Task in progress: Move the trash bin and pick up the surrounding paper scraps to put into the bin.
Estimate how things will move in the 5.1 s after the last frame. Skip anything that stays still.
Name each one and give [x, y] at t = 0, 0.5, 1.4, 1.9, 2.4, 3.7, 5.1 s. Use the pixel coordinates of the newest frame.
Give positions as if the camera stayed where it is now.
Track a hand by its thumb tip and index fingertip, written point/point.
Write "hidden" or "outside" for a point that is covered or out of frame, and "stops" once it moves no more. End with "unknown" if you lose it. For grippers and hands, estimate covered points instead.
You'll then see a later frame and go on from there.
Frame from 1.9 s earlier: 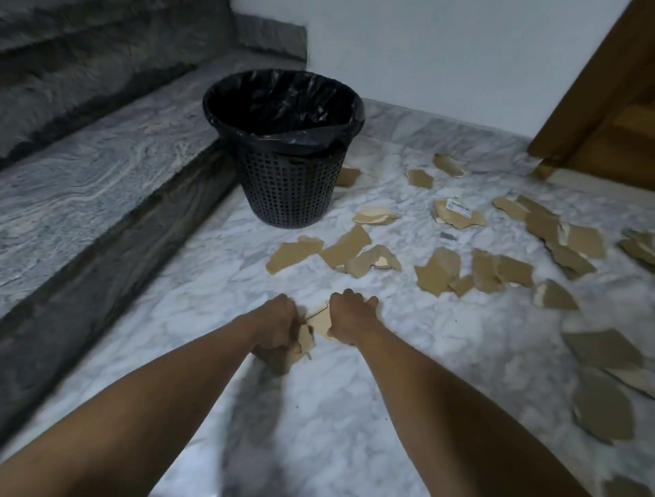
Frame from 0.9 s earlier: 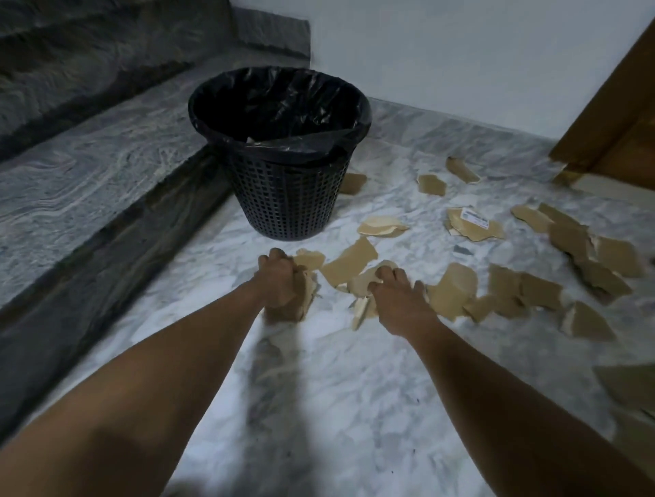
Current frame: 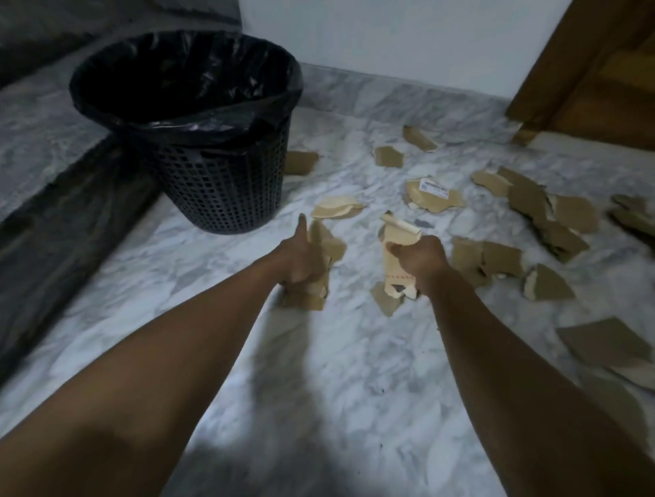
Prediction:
bunch of brown cardboard scraps: [312, 275] [311, 285] [335, 249] [343, 246] [338, 162] [396, 241] outside
cardboard scraps with red print: [398, 262] [339, 209] [414, 280] [356, 301] [371, 290] [440, 294] outside
left hand: [318, 254]/[302, 218] [324, 266]/[312, 248] [344, 241]/[348, 217] [352, 241]/[354, 218] [331, 171]/[315, 165] [386, 258]/[383, 223] outside
right hand: [386, 243]/[404, 247] [354, 216]/[350, 207] [403, 262]/[416, 260] [369, 296]/[367, 275] [369, 281]/[376, 263] [431, 290]/[446, 269] outside

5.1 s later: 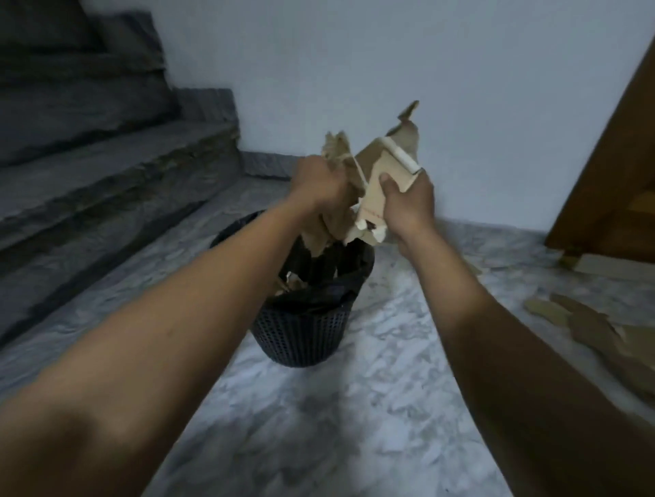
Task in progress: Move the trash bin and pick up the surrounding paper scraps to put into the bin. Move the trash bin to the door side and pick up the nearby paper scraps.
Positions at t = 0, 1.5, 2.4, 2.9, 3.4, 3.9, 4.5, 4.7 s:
black trash bin with liner: [302, 302] outside outside outside stops
cardboard scraps with red print: [387, 179] outside hidden hidden hidden hidden hidden hidden
cardboard scraps with white label: [488, 324] [488, 324] [488, 324] [488, 329] [509, 302] [485, 335] stops
stack of brown cardboard scraps: [561, 402] [561, 402] [561, 402] [544, 390] [561, 376] [536, 376] [544, 379] [545, 389]
left hand: [343, 181]/[335, 189] outside [651, 216]/[629, 226] [495, 337]/[513, 311] [523, 302]/[519, 291] [501, 339]/[490, 318] [501, 336]/[486, 301] [500, 331]/[480, 310]
right hand: [383, 173]/[395, 171] outside outside [550, 378]/[589, 376] [612, 361]/[604, 371] [524, 364]/[559, 372] [540, 386]/[556, 376] [557, 378]/[570, 378]

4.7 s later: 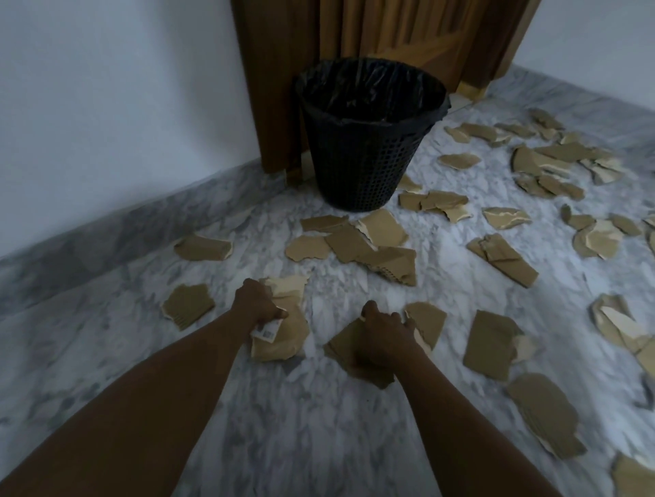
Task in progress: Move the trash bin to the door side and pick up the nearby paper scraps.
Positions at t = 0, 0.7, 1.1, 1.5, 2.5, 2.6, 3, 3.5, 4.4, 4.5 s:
cardboard scraps with white label: [279, 323] [220, 299] [217, 311] [219, 267] [260, 279] [260, 282] [291, 254] [318, 261] [319, 276] [315, 275]
stack of brown cardboard scraps: [358, 353] [377, 326] [357, 327] [338, 319] [343, 323] [343, 324] [393, 282] [405, 253] [397, 238] [393, 245]
left hand: [290, 312]/[259, 297] [216, 277]/[197, 285] [232, 289]/[172, 288] [234, 274]/[203, 245] [265, 289]/[249, 266] [263, 294]/[246, 263] [299, 265]/[282, 253] [323, 273]/[301, 251] [315, 289]/[308, 255] [311, 286]/[304, 254]
right hand: [360, 334]/[366, 317] [372, 322]/[388, 302] [352, 321]/[361, 309] [334, 307]/[343, 296] [344, 320]/[352, 306] [349, 317]/[353, 302] [385, 271]/[401, 285] [397, 249]/[405, 251] [385, 237]/[404, 231] [387, 237]/[388, 246]

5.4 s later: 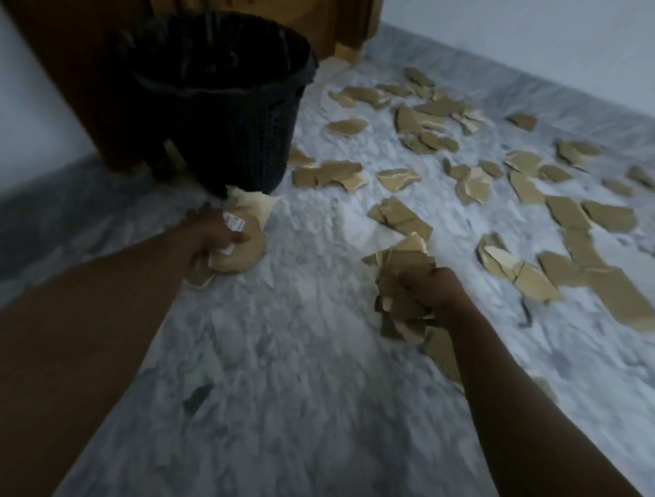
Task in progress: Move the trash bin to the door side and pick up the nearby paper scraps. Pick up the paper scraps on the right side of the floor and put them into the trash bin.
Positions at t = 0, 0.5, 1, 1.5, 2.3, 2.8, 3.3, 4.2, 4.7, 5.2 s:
black trash bin with liner: [225, 100] [225, 100] [225, 100] [225, 100] [232, 103] outside [621, 128] [594, 153] stops
cardboard scraps with white label: [238, 234] [249, 250] [255, 274] [224, 58] hidden hidden hidden hidden hidden hidden
stack of brown cardboard scraps: [403, 287] [359, 285] [351, 260] [374, 53] hidden hidden hidden hidden hidden hidden
bunch of dark brown cardboard scraps: [458, 351] [458, 351] [458, 351] [458, 351] [458, 351] [458, 351] [458, 351] [458, 351] [467, 349] [405, 311]
bunch of tan cardboard scraps: hidden hidden hidden hidden hidden hidden hidden [545, 387] [527, 383] [510, 308]
left hand: [256, 235]/[218, 208] [261, 250]/[224, 220] [270, 277]/[239, 248] [221, 56]/[194, 15] [185, 93]/[180, 91] outside [599, 100]/[578, 106] [548, 250]/[519, 247] [474, 332]/[459, 321] [413, 294]/[401, 279]
right hand: [392, 272]/[405, 282] [351, 287]/[362, 273] [339, 259]/[354, 253] [396, 22]/[430, 18] [254, 81]/[256, 99] outside/[423, 10] outside [625, 239]/[622, 268] [520, 382]/[533, 382] [501, 307]/[507, 309]

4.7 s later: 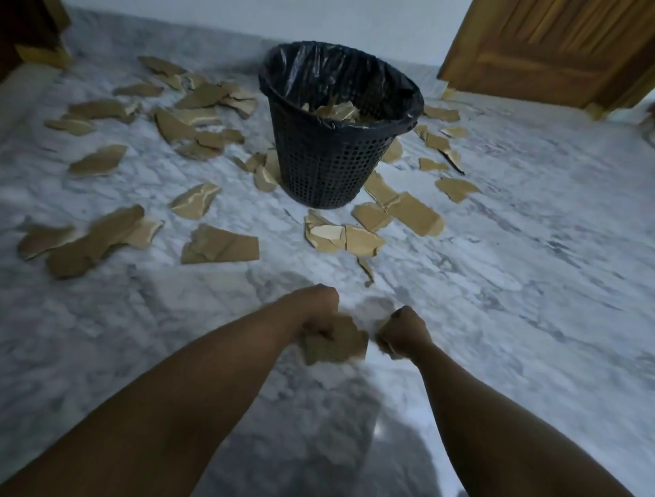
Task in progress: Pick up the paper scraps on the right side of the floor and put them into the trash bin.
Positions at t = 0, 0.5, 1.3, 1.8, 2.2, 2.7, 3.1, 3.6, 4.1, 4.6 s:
bunch of dark brown cardboard scraps: [336, 341] [269, 344] [278, 333] [289, 331] [293, 312] [294, 310] [271, 290] [247, 266] [263, 275] [216, 255]
bunch of tan cardboard scraps: [387, 340] [347, 290] [332, 315] [325, 297] [354, 244] [333, 251] [323, 248] [308, 241] [304, 262] [300, 247]
left hand: [334, 322]/[319, 318] [268, 323]/[250, 313] [279, 316]/[267, 311] [282, 325]/[271, 311] [277, 320]/[271, 294] [283, 317]/[275, 291] [260, 293]/[250, 281] [238, 275]/[226, 232] [258, 286]/[242, 256] [223, 261]/[209, 266]
right hand: [384, 338]/[392, 328] [343, 286]/[347, 286] [328, 312]/[335, 309] [324, 307]/[330, 288] [344, 235]/[355, 240] [331, 265]/[343, 252] [336, 266]/[340, 234] [314, 261]/[318, 244] [298, 264]/[298, 258] [293, 244]/[302, 245]

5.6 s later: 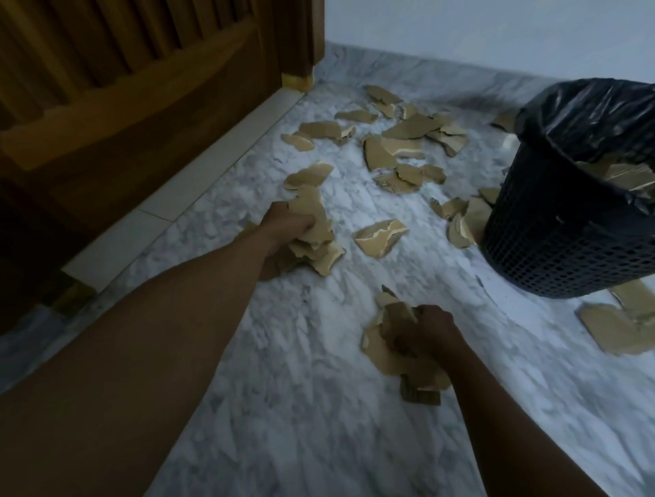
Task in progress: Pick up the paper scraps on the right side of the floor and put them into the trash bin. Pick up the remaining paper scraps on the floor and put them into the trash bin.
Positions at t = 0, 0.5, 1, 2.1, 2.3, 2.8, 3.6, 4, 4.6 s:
black trash bin with liner: [583, 193] [583, 193] [583, 193] [583, 193] [583, 193] [583, 193] [583, 193] [583, 193] [564, 200]
bunch of dark brown cardboard scraps: [307, 232] [347, 230] [289, 276] [289, 275] [251, 259] [269, 257] outside [642, 141] hidden
bunch of tan cardboard scraps: [399, 346] [397, 342] [388, 317] [372, 232] [387, 237] [372, 238] outside outside hidden
left hand: [314, 218]/[305, 214] [348, 226]/[341, 225] [291, 278]/[286, 240] [297, 269]/[288, 242] [262, 248]/[244, 230] [275, 257]/[260, 238] outside outside/[631, 85] [557, 143]/[554, 146]
right hand: [389, 321]/[407, 322] [386, 343]/[407, 317] [384, 303]/[392, 304] [363, 225]/[374, 228] [371, 226]/[401, 233] [360, 206]/[375, 228] outside outside outside

